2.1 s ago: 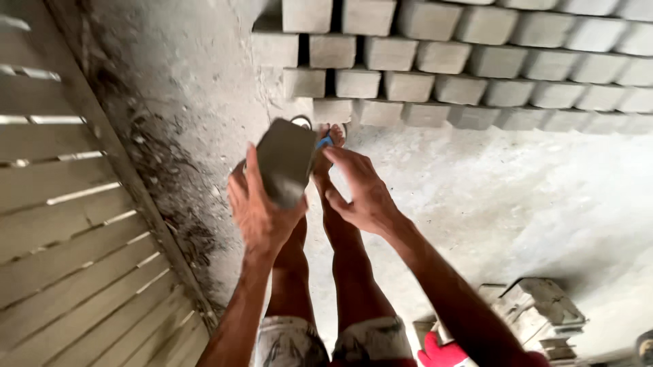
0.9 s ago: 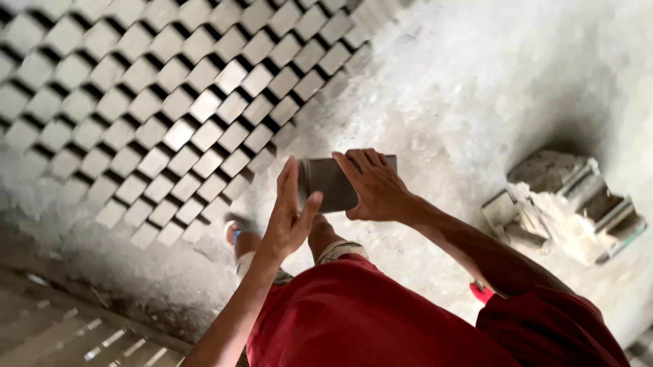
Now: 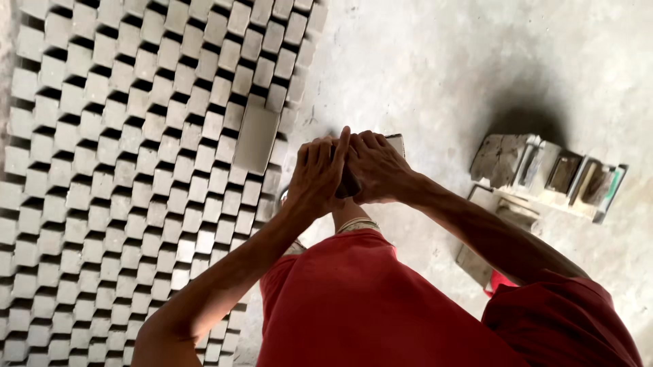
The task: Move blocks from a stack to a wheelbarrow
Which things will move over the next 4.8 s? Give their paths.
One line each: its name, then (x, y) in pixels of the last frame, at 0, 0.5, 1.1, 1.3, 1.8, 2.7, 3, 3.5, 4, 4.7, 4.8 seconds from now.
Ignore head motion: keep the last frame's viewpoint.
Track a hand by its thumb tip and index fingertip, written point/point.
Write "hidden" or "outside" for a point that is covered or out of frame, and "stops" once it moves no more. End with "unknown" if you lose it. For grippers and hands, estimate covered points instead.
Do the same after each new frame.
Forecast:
grey rectangular block: (355, 165) (395, 31) outside outside outside outside outside outside hidden hidden hidden
left hand: (334, 202)/(347, 129) (390, 60)/outside outside outside outside outside outside/(371, 3) (435, 143)/(419, 164) (388, 304)/(381, 319) outside outside
right hand: (359, 199)/(348, 157) (432, 34)/outside outside outside outside outside outside (407, 128)/(387, 143) (336, 294)/(325, 300) outside outside

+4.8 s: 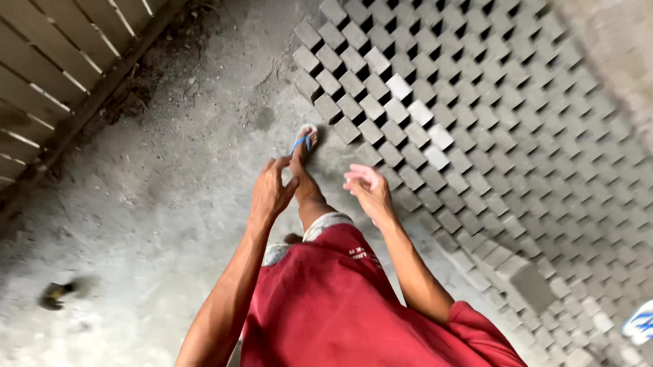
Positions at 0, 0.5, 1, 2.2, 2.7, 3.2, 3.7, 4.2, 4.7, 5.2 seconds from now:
grey rectangular block: hidden hidden (308, 95) (280, 74) (374, 228) (427, 363) outside outside outside outside
left hand: (297, 180)/(291, 159) (301, 82)/(292, 67) (320, 108)/(301, 69) (232, 80)/(285, 11) (337, 217)/(417, 226) (418, 353)/outside outside outside outside outside
right hand: (350, 180)/(351, 168) (313, 96)/(317, 93) (319, 90)/(322, 94) (284, 102)/(303, 39) (343, 226)/(387, 227) outside outside outside outside outside

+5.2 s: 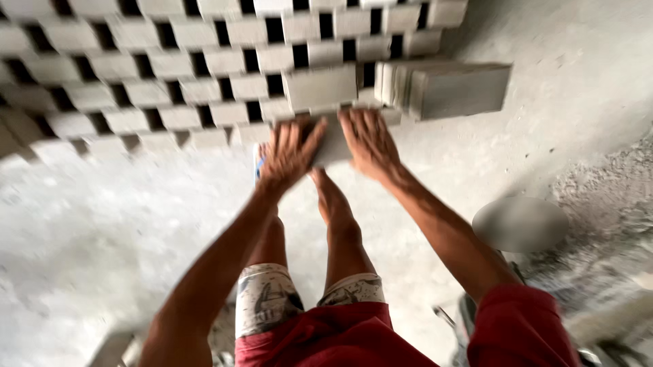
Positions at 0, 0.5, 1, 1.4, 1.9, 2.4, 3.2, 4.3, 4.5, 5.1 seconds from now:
grey rectangular block: (329, 140) (326, 93) (310, 87) stops
left hand: (315, 154)/(324, 123) (308, 117)/(323, 73) (332, 132)/(314, 97) (281, 256)/(276, 259) outside outside outside outside outside outside
right hand: (357, 160)/(342, 116) (352, 112)/(337, 68) (347, 130)/(342, 96) (311, 238)/(302, 238) outside outside outside outside outside outside

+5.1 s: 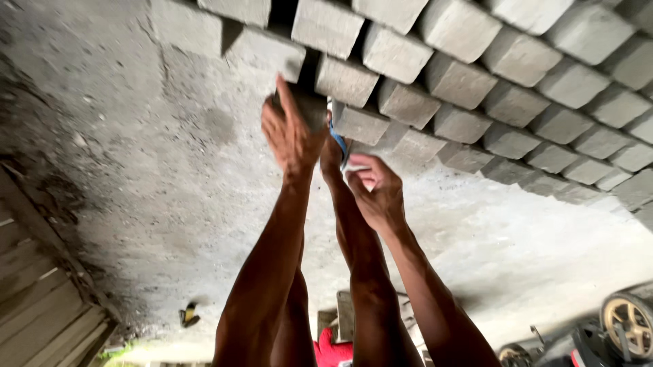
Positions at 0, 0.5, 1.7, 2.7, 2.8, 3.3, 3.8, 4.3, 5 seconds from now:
grey rectangular block: (303, 110) outside outside outside outside outside outside outside outside
left hand: (328, 119)/(276, 77) outside outside outside outside outside outside outside outside
right hand: (346, 173)/(349, 157) outside outside outside outside outside outside outside outside

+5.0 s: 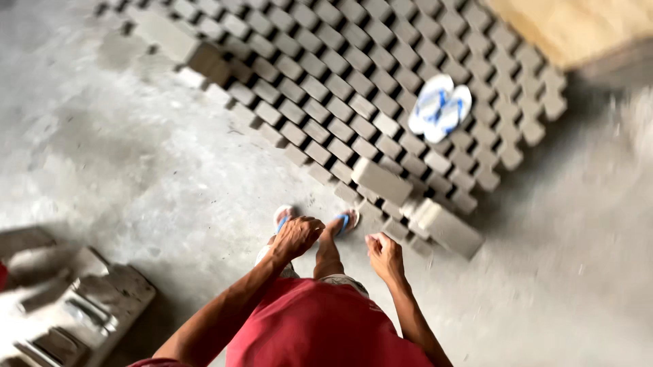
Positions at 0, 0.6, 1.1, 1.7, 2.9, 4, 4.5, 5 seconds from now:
left hand: (322, 231)/(320, 231) (131, 235)/(124, 219) (6, 159)/outside outside outside outside outside outside
right hand: (367, 237)/(366, 243) (142, 209)/(147, 203) outside outside outside outside outside outside

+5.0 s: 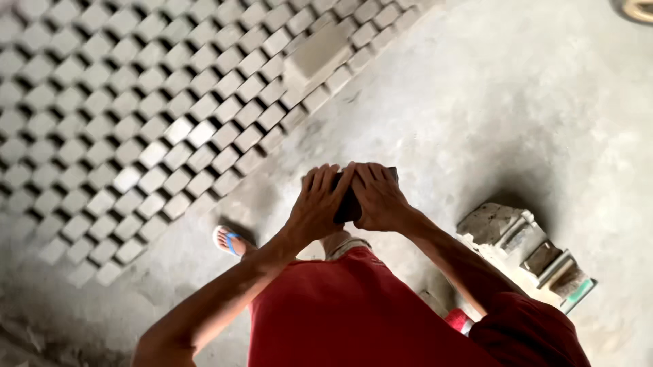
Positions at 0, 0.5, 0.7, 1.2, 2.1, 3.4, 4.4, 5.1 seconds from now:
grey rectangular block: (350, 195) (457, 115) (493, 73) outside outside outside outside hidden
left hand: (340, 225)/(353, 166) (452, 128)/(491, 68) (492, 80)/(536, 17) outside outside outside (557, 68)/(541, 76) (403, 205)/(386, 212)
right hand: (357, 215)/(350, 179) (468, 131)/(469, 96) (506, 84)/(511, 51) outside outside outside (516, 42)/(509, 46) (358, 182)/(351, 183)

